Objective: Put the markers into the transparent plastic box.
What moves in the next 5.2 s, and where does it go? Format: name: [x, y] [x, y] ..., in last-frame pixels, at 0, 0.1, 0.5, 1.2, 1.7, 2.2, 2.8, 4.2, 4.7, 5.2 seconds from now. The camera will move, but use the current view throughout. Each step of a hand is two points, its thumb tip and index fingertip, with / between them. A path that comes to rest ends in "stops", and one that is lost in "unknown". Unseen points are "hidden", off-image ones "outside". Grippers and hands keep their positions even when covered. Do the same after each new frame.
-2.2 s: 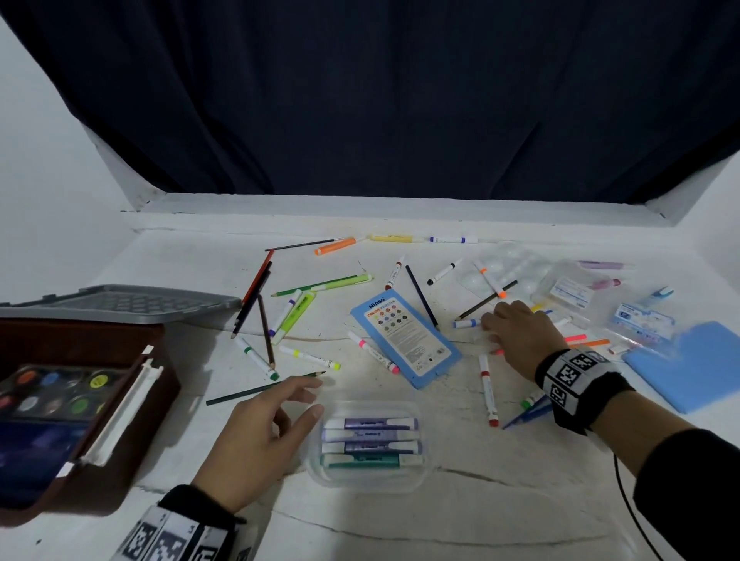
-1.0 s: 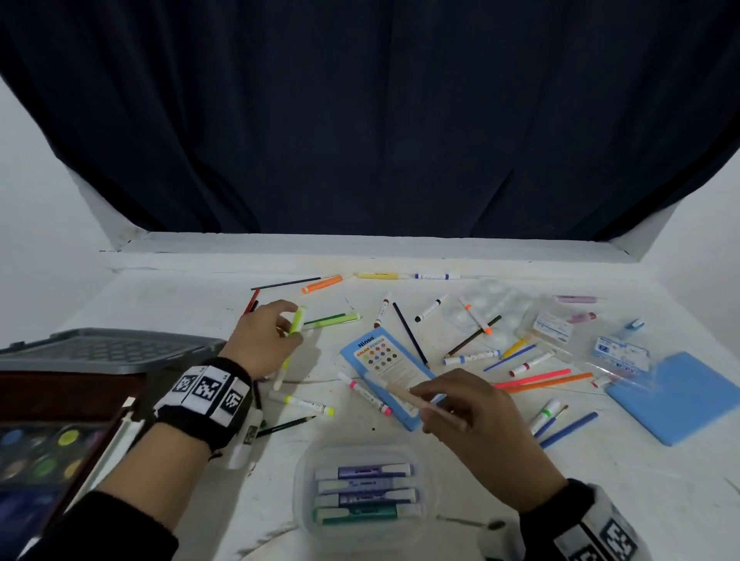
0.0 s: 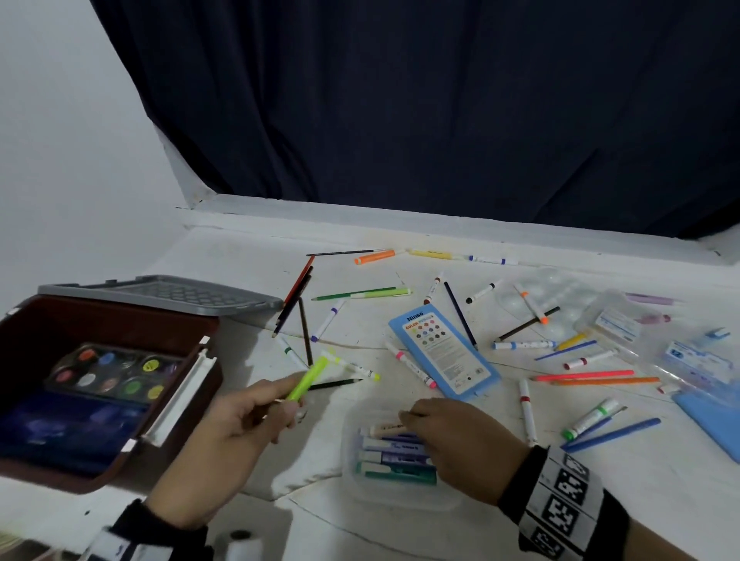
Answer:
neon yellow-green highlighter: [305, 382] [322, 408] [379, 442] [419, 444] [418, 447] [412, 448] stops
light green highlighter: [383, 294] [383, 294] [383, 294] [383, 294] [383, 294] [383, 294] [380, 292] [496, 276] [501, 315] [430, 372]
orange highlighter: [377, 256] [377, 256] [377, 256] [377, 256] [377, 256] [377, 256] [377, 256] [391, 254] [382, 232] [322, 376]
left hand: [297, 411]/[318, 388] [316, 430]/[335, 404] [375, 445]/[387, 436] [422, 439]/[423, 429] [425, 444]/[425, 427] [365, 427]/[375, 407] [302, 378]/[309, 367] [384, 267]/[390, 267] [371, 243]/[378, 233] [326, 388]/[324, 376]
right hand: [422, 431]/[393, 409] [421, 431]/[395, 415] [421, 432]/[396, 417] [441, 441]/[429, 423] [440, 440]/[430, 423] [452, 385]/[448, 379] [405, 301]/[396, 285] [512, 289]/[495, 284] [507, 304]/[495, 299] [446, 394]/[428, 371]

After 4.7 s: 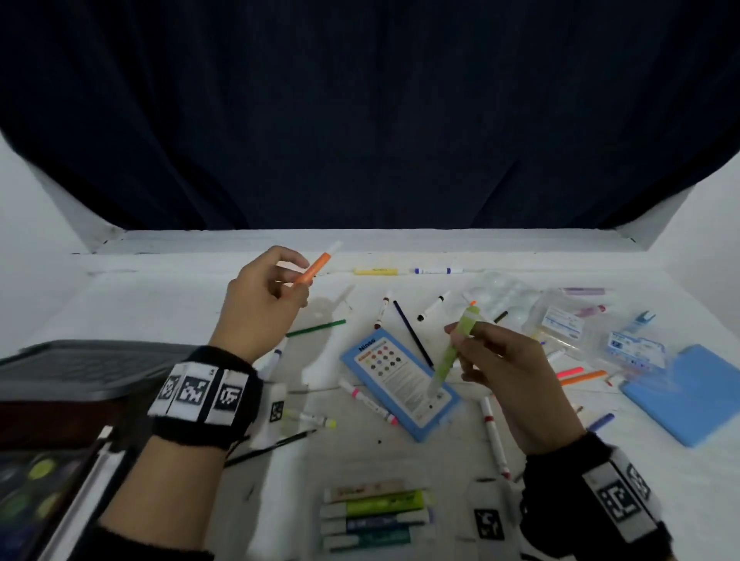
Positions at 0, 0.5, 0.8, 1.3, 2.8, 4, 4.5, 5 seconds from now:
light green highlighter: [453, 347] [386, 432] [374, 520] [360, 524] [390, 540] stops
orange highlighter: [314, 267] [258, 460] [222, 499] [289, 476] [395, 535] hidden hidden hidden
yellow highlighter: [377, 272] [377, 272] [377, 272] [377, 272] [377, 272] [377, 272] [389, 272] [406, 275]
left hand: [303, 282]/[310, 270] [261, 482]/[259, 466] [226, 455]/[240, 473] [286, 498]/[307, 467] [406, 558]/[395, 518] [388, 287]/[394, 275] [384, 280]/[384, 271] [400, 274]/[397, 274]
right hand: [458, 335]/[445, 331] [407, 448]/[384, 425] [380, 510]/[364, 495] [370, 523]/[361, 518] [420, 527]/[407, 506] [474, 391]/[468, 388] [479, 368]/[477, 374] [514, 352]/[507, 350]

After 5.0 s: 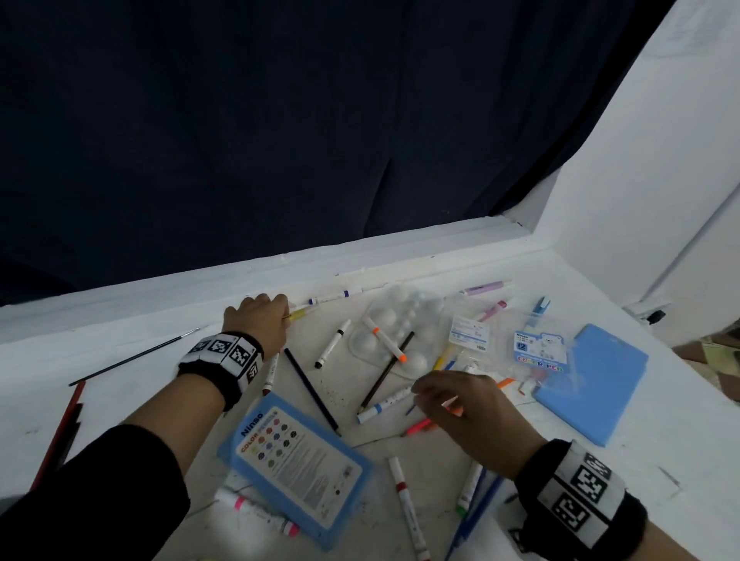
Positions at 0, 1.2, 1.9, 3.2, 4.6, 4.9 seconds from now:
yellow highlighter: [295, 313] [453, 357] [417, 442] outside outside outside
lilac highlighter: [482, 288] [474, 289] [465, 322] outside outside outside
left hand: [286, 315]/[284, 315] [452, 358]/[466, 351] [407, 449]/[419, 437] outside outside outside
right hand: [419, 400]/[413, 399] [489, 289]/[481, 287] [463, 337]/[446, 316] outside outside outside

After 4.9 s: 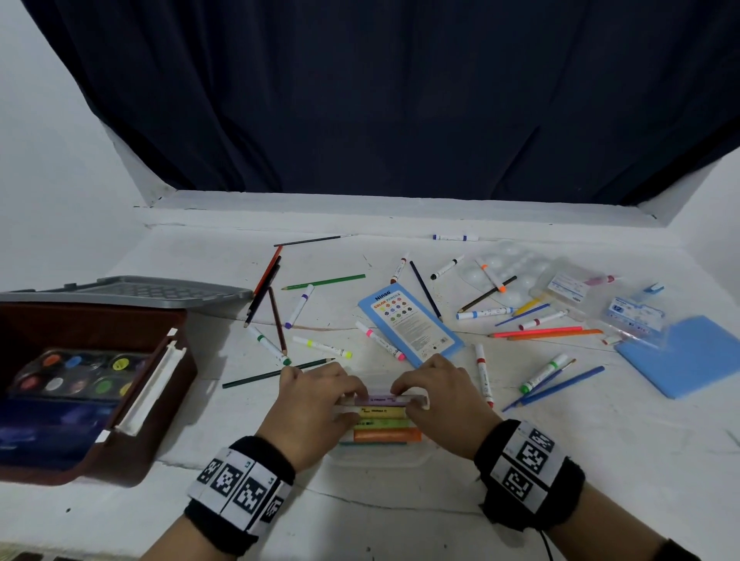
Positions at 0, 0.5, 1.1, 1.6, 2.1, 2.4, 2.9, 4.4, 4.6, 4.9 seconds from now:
pink highlighter: [599, 280] [599, 280] [599, 280] [599, 280] [620, 262] [635, 249] [666, 222] [328, 426] [334, 429] [355, 427]
blue highlighter: [650, 291] [650, 291] [650, 291] [650, 291] [645, 294] [657, 289] [706, 244] [394, 407] [384, 418] [378, 415]
left hand: [363, 411]/[366, 396] [418, 341]/[419, 333] [677, 314]/[662, 308] [653, 257]/[651, 259] [627, 273]/[611, 274] [619, 271]/[612, 275] [667, 205]/[669, 204] [314, 431]/[322, 423] [327, 435]/[327, 414] [340, 433]/[354, 421]
right hand: [402, 395]/[386, 388] [459, 361]/[445, 353] [715, 318]/[712, 310] [723, 285]/[717, 281] [657, 285]/[636, 283] [674, 280]/[662, 280] [718, 259]/[721, 257] [422, 412]/[411, 399] [406, 419]/[395, 407] [401, 415]/[391, 405]

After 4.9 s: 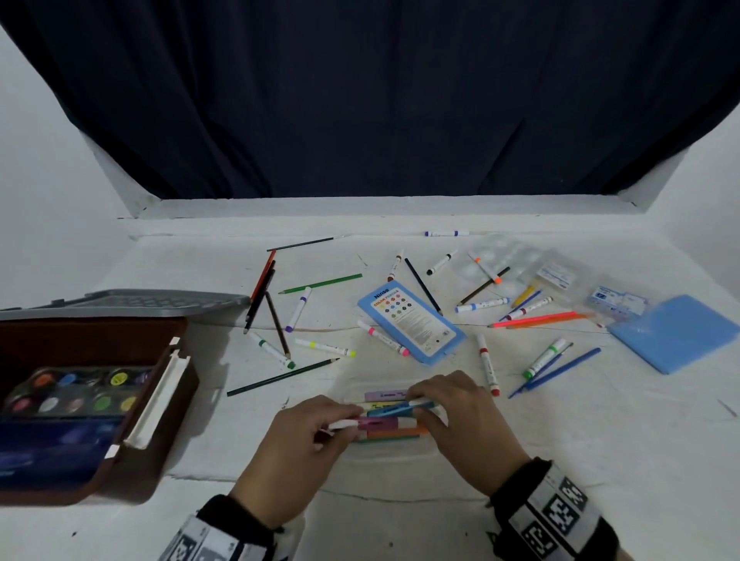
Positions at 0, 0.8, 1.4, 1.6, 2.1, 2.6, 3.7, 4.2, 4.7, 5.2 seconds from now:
pink highlighter: [370, 423] [390, 429] [390, 435] stops
coral red highlighter: [667, 293] [667, 293] [667, 293] [667, 293] [667, 293] [667, 293] [667, 293] [667, 293] [664, 289] outside
clear color pen case with blue label: [619, 303] [619, 303] [619, 303] [619, 303] [619, 303] [619, 303] [619, 303] [618, 296] [597, 277] [613, 279]
transparent plastic box: [387, 422] [387, 422] [387, 422] [387, 422] [391, 423] [391, 424] [381, 408] stops
left hand: [355, 430]/[369, 416] [381, 433]/[370, 422] [362, 431]/[362, 425] [365, 422]/[368, 414] [364, 431]/[371, 398] [371, 421]/[375, 392] [629, 310]/[621, 297] [636, 324]/[624, 297] [616, 294]/[609, 270] [631, 291]/[631, 282]
right hand: [413, 409]/[403, 399] [411, 410]/[401, 407] [430, 410]/[432, 377] [425, 412]/[420, 378] [423, 415]/[415, 386] [423, 409]/[415, 379] [676, 324]/[667, 309] [670, 308]/[652, 299] [638, 300]/[632, 299] [702, 249]/[715, 252]

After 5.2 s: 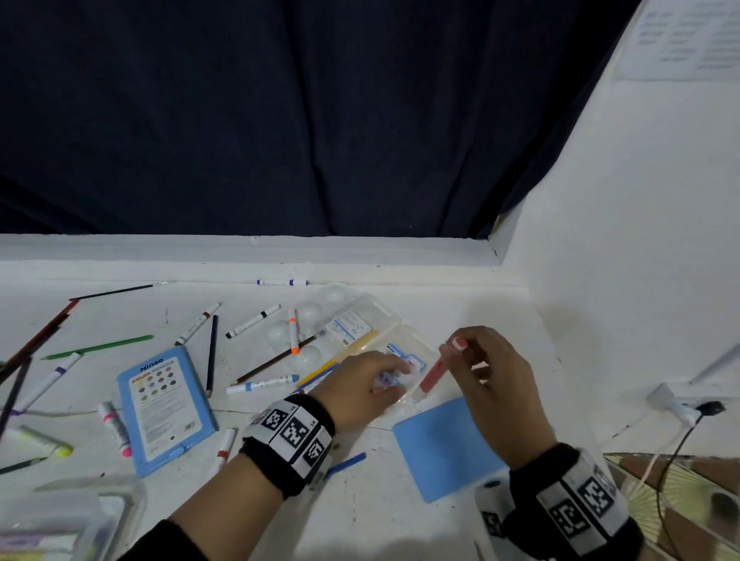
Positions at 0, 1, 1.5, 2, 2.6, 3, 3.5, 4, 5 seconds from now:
coral red highlighter: [435, 374] [47, 512] outside outside outside outside outside outside outside
clear color pen case with blue label: [401, 363] [373, 374] stops
transparent plastic box: [60, 524] [60, 524] outside outside outside outside outside outside outside
left hand: [403, 385]/[412, 371] outside outside outside outside outside outside outside outside
right hand: [448, 350]/[451, 359] [104, 510]/[83, 513] [4, 451]/outside outside outside outside outside [19, 536]/[40, 516] [36, 548]/[51, 535]

